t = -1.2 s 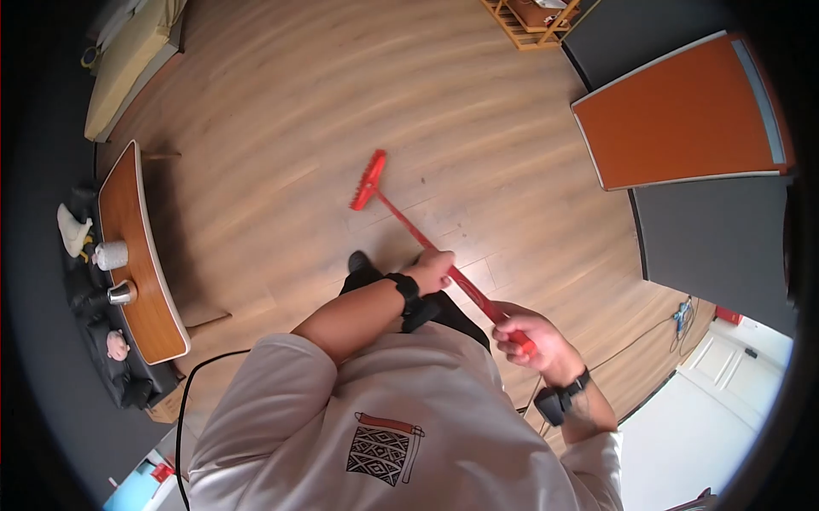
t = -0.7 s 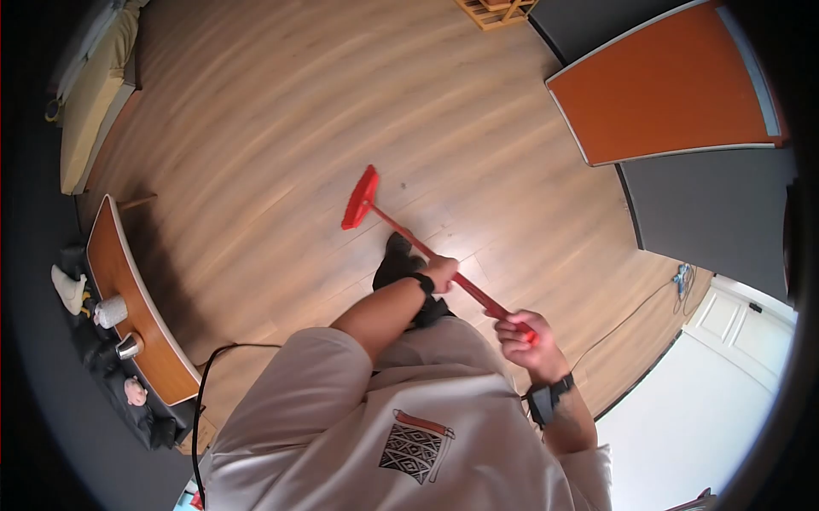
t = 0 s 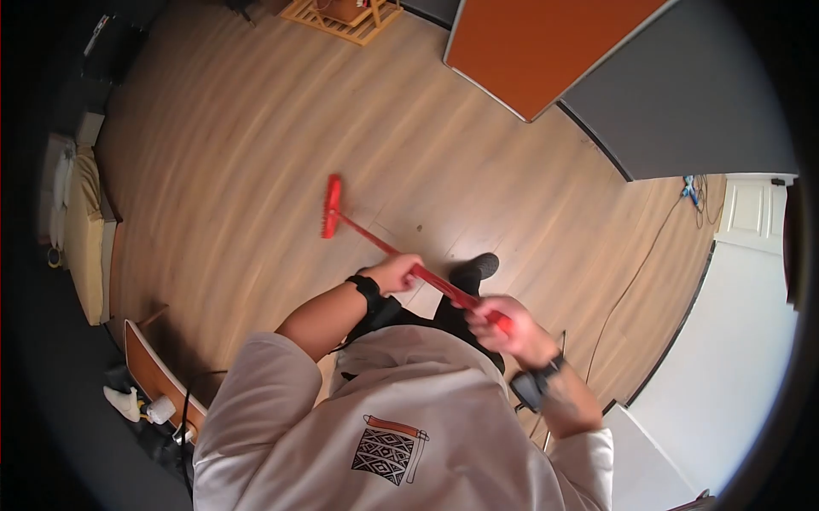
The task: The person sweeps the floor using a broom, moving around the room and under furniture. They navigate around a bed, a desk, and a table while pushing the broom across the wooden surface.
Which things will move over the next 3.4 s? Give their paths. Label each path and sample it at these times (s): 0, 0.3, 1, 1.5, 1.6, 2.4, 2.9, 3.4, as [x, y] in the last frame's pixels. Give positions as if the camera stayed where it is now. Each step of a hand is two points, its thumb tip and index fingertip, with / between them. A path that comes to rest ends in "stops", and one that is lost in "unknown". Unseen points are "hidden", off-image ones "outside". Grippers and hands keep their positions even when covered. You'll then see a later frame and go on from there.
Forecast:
red broom: [386, 248] [465, 231] [540, 233] [594, 190] [609, 181] [688, 142] [706, 135] [697, 114]
left hand: [421, 263]/[414, 264] [475, 253]/[472, 253] [534, 249]/[533, 252] [590, 210]/[590, 216] [605, 201]/[604, 208] [681, 157]/[680, 156] [699, 149]/[699, 149] [686, 128]/[687, 129]
right hand: [480, 313]/[474, 311] [540, 283]/[539, 284] [624, 260]/[624, 262] [663, 206]/[663, 209] [673, 198]/[673, 200] [732, 156]/[732, 157] [747, 150]/[743, 151] [742, 122]/[739, 129]

